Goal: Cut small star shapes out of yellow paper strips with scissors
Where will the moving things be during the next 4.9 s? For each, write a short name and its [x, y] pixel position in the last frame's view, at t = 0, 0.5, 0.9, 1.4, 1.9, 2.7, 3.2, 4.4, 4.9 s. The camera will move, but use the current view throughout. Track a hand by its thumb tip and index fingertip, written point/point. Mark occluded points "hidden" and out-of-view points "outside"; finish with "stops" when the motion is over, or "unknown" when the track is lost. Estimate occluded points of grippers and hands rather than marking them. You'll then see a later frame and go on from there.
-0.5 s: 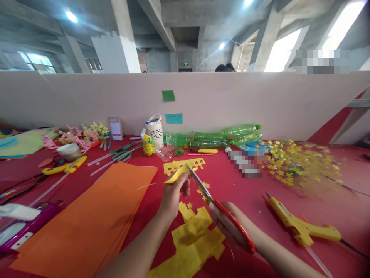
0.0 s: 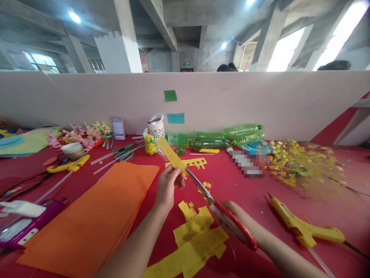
yellow paper strip: [172, 155] [180, 160] [181, 162] [182, 164] [182, 165] [179, 161] [178, 163] [182, 165] [184, 168]

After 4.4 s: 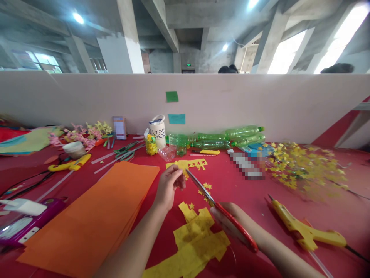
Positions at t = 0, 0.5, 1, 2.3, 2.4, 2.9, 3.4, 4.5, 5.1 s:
yellow paper strip: [183, 166] [185, 169] [186, 169] [197, 170] [198, 170] [194, 171] [197, 171] [190, 166] [190, 166]
left hand: [182, 170]/[180, 173] [186, 172]/[184, 176] [186, 171]/[185, 178] [185, 173]/[184, 181] [185, 173]/[184, 181] [184, 173]/[184, 181] [183, 173]/[183, 182] [189, 175]/[189, 186] [188, 175]/[189, 184]

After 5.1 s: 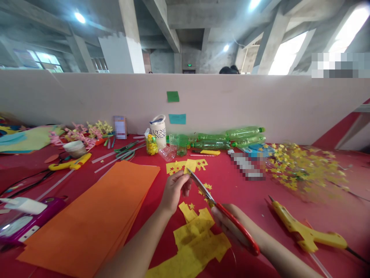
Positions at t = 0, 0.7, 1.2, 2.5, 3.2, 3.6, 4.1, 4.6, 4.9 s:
yellow paper strip: [190, 166] [192, 168] [190, 172] [195, 185] [200, 182] [199, 178] [204, 176] [208, 189] [210, 194]
left hand: [189, 175]/[190, 184] [183, 172]/[185, 176] [182, 172]/[181, 179] [179, 173]/[175, 181] [179, 174]/[175, 182] [180, 171]/[181, 175] [182, 169]/[183, 172] [183, 171]/[184, 176] [183, 172]/[185, 176]
right hand: [210, 206]/[223, 225] [206, 211]/[223, 223] [210, 212]/[224, 225] [211, 212]/[219, 233] [210, 211]/[222, 231] [210, 209]/[223, 230] [206, 216]/[224, 224] [210, 210]/[222, 229] [211, 209]/[224, 229]

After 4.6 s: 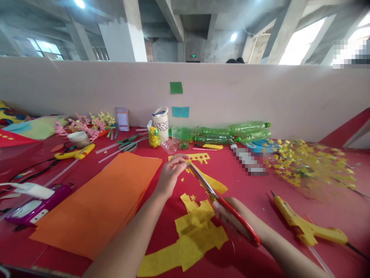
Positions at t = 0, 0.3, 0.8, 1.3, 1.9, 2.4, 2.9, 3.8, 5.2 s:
red-handled scissors: [216, 197] [217, 197] [217, 197] [216, 197] [216, 197] [216, 198] [222, 189] [235, 173] [217, 194]
yellow paper strip: [210, 181] [212, 186] [211, 186] [210, 182] [201, 167] [201, 166] [196, 167] [220, 189] [185, 178]
left hand: [186, 163]/[187, 168] [186, 164]/[187, 167] [186, 164]/[186, 168] [185, 164]/[186, 170] [189, 165]/[189, 172] [188, 165]/[188, 174] [184, 163]/[184, 167] [204, 185]/[200, 190] [187, 163]/[188, 172]
right hand: [211, 201]/[223, 220] [212, 201]/[225, 220] [212, 200]/[225, 219] [211, 204]/[225, 219] [212, 202]/[221, 219] [209, 202]/[222, 220] [213, 198]/[228, 207] [223, 187]/[231, 186] [213, 206]/[224, 211]

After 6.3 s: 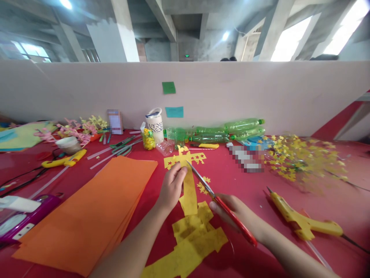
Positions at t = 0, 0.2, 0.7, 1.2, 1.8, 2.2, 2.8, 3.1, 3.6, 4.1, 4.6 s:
red-handled scissors: [214, 197] [214, 197] [215, 198] [214, 199] [213, 199] [213, 198] [216, 198] [216, 196] [224, 203] [217, 198] [213, 195]
yellow paper strip: [188, 184] [189, 183] [189, 184] [192, 184] [193, 185] [193, 184] [193, 186] [193, 184] [203, 182] [208, 180] [208, 174]
left hand: [188, 168]/[187, 177] [188, 168]/[187, 177] [187, 168]/[187, 176] [186, 168]/[184, 178] [187, 168]/[184, 179] [187, 168]/[184, 179] [181, 165]/[179, 173] [181, 164]/[180, 171] [187, 165]/[187, 174] [190, 167]/[193, 180] [190, 167]/[193, 181]
right hand: [208, 208]/[224, 215] [208, 208]/[223, 216] [208, 207]/[223, 216] [205, 207]/[222, 217] [204, 208]/[221, 218] [205, 208]/[222, 217] [212, 204]/[224, 223] [211, 204]/[225, 221] [209, 205]/[224, 214] [210, 201]/[223, 216] [209, 198]/[219, 218]

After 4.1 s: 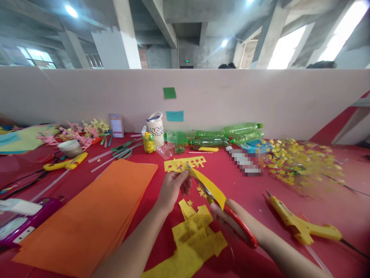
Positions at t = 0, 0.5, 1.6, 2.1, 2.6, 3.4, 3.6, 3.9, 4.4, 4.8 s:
yellow paper strip: [207, 184] [207, 178] [189, 184] [186, 184] [189, 179] [178, 167] stops
left hand: [190, 170]/[192, 183] [190, 171]/[193, 185] [182, 168]/[181, 170] [184, 174]/[184, 172] [183, 167]/[183, 168] [183, 167]/[181, 172] stops

